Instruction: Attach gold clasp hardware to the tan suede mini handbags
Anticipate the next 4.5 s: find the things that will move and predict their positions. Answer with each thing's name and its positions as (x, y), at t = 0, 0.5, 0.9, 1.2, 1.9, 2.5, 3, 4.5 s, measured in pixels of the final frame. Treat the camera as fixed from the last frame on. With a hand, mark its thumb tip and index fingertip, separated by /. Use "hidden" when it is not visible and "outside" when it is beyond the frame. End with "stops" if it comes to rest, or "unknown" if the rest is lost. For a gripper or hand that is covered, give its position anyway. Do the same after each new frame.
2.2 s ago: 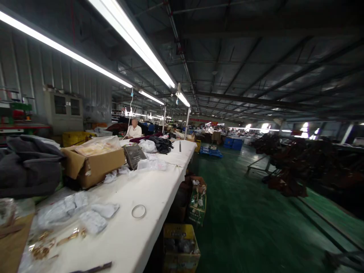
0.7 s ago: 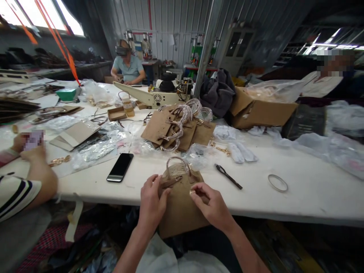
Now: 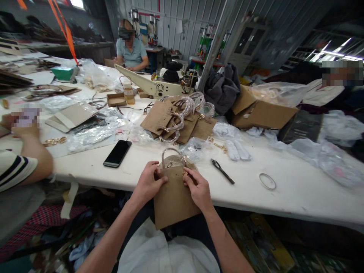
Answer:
gold turn-lock clasp: (185, 174) (185, 173) (185, 172) (182, 172) (177, 174) (176, 174) (176, 175) hidden
left hand: (166, 178)/(159, 178) (162, 172)/(160, 163) (166, 173)/(164, 167) (165, 173)/(164, 170) stops
right hand: (186, 176)/(184, 170) (184, 177)/(186, 170) (185, 176)/(185, 170) (184, 175)/(180, 170) (180, 175)/(176, 177) (179, 177)/(175, 179) (178, 178)/(176, 181) (181, 176)/(183, 171)

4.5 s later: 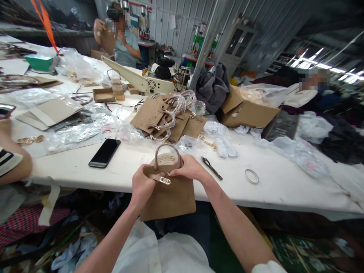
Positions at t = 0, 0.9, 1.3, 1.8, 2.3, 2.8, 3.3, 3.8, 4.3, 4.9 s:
tan suede mini handbag panel with handle: (168, 193) (167, 193) (162, 194) (163, 190) (164, 192) (166, 192) (163, 191) (157, 194) (158, 198) (166, 197)
small gold strap fitting: hidden hidden hidden (210, 142) (210, 143) (206, 152) (173, 170) (153, 172) (150, 173) hidden
left hand: (162, 174)/(154, 168) (160, 171)/(149, 167) (147, 169)/(141, 168) (142, 175)/(141, 171) (143, 174)/(144, 173) (147, 169)/(149, 171) (144, 169)/(150, 170) (144, 169)/(150, 168) (145, 171)/(149, 169) (149, 174)/(147, 172)
right hand: (171, 174)/(174, 169) (170, 168)/(175, 167) (213, 141)/(209, 140) (212, 145)/(209, 145) (211, 146)/(209, 145) (210, 150)/(209, 151) (175, 172)/(175, 167) (153, 175)/(153, 171) (149, 175)/(148, 177) (202, 144)/(198, 143)

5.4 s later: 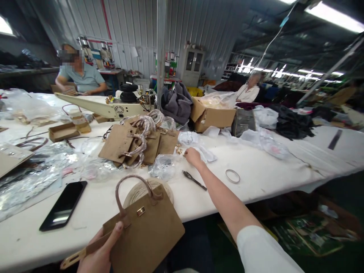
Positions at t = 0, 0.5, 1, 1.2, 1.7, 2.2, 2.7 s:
tan suede mini handbag panel with handle: (146, 235) (146, 240) (143, 249) (145, 247) stops
small gold strap fitting: (184, 154) (168, 177) (156, 201) (156, 198) (157, 199) (157, 201) hidden
left hand: (121, 221)/(122, 215) (122, 222)/(124, 217) (119, 229)/(122, 223) (119, 229)/(122, 222) (119, 228)/(123, 222) (120, 228)/(123, 229) (119, 227)/(123, 230)
right hand: (185, 156)/(184, 156) (170, 177)/(173, 175) (157, 203)/(159, 202) (160, 202)/(159, 202) (160, 202)/(156, 200) (160, 200)/(156, 203) (158, 201)/(154, 204)

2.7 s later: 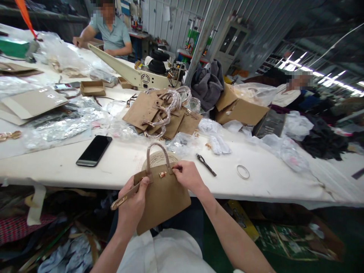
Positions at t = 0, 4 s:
tan suede mini handbag panel with handle: (163, 197) (239, 183)
right hand: (175, 170)/(171, 171) (272, 196)/(271, 180)

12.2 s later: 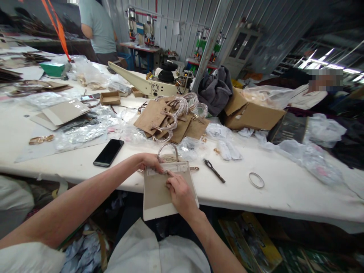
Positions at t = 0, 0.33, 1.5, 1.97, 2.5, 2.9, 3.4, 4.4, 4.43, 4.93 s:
right hand: (172, 184)/(166, 185) (178, 181)/(172, 183) (173, 169)/(168, 168) (173, 169)/(168, 170) (173, 169)/(168, 171) (174, 170)/(168, 174) (181, 173)/(172, 170) (186, 172)/(185, 167) (186, 172)/(185, 168) (184, 175)/(181, 171)

